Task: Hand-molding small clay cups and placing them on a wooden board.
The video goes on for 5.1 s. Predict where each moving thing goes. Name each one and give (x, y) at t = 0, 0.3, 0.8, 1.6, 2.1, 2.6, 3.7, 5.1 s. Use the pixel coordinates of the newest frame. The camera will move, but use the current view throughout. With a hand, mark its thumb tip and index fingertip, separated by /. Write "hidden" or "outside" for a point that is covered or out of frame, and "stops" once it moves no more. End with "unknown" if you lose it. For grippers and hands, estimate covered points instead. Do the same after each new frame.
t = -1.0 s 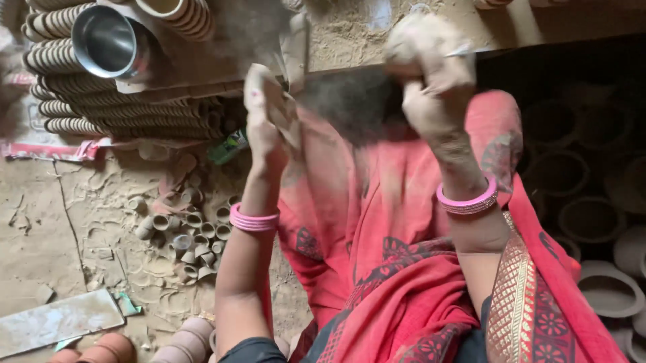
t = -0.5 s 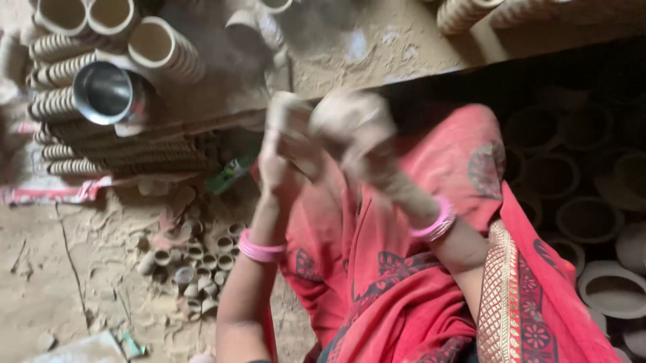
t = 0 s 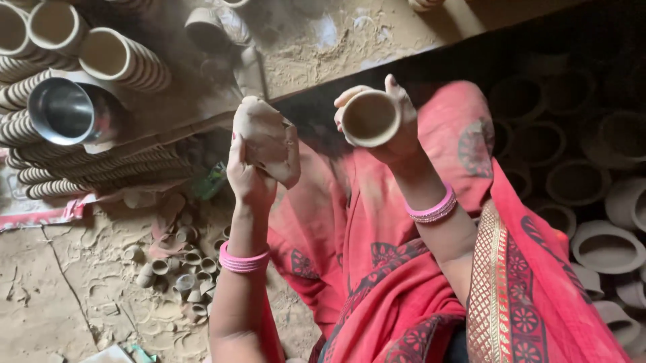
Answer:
small clay cup: (370, 118) (364, 102) (387, 111) (351, 123) (362, 129) (348, 142) (377, 121) (349, 130)
clay-stained wiping cloth: (266, 139) (270, 138) (273, 141) (288, 137) (295, 133) (291, 192) (287, 154) hidden
left hand: (232, 134)/(254, 116) (249, 136)/(260, 119) (247, 136)/(258, 117) (284, 152)/(279, 119) (297, 153)/(308, 132) (346, 170)/(353, 145) (287, 151)/(284, 129) (340, 172)/(347, 160)
right hand: (398, 75)/(343, 108) (402, 73)/(362, 79) (418, 66)/(359, 97) (378, 85)/(346, 98) (381, 90)/(346, 106) (369, 110)/(336, 125) (403, 83)/(359, 101) (368, 97)/(344, 112)

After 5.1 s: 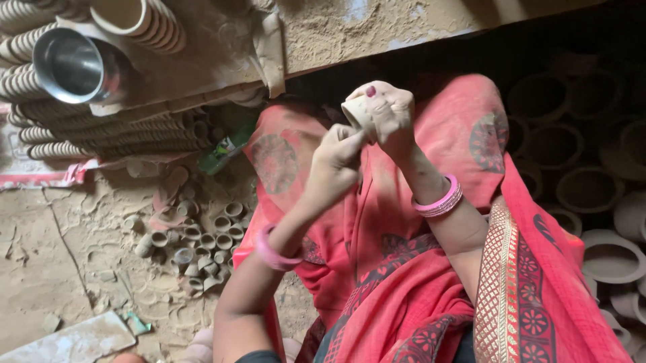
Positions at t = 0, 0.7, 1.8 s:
small clay cup: (361, 114) (357, 94) (343, 133)
clay-stained wiping cloth: hidden (286, 120) (304, 125)
left hand: (347, 157)/(356, 146) (278, 113)/(277, 96) (295, 117)/(301, 88)
right hand: (385, 79)/(357, 94) (390, 80)/(360, 77) (360, 126)/(342, 122)

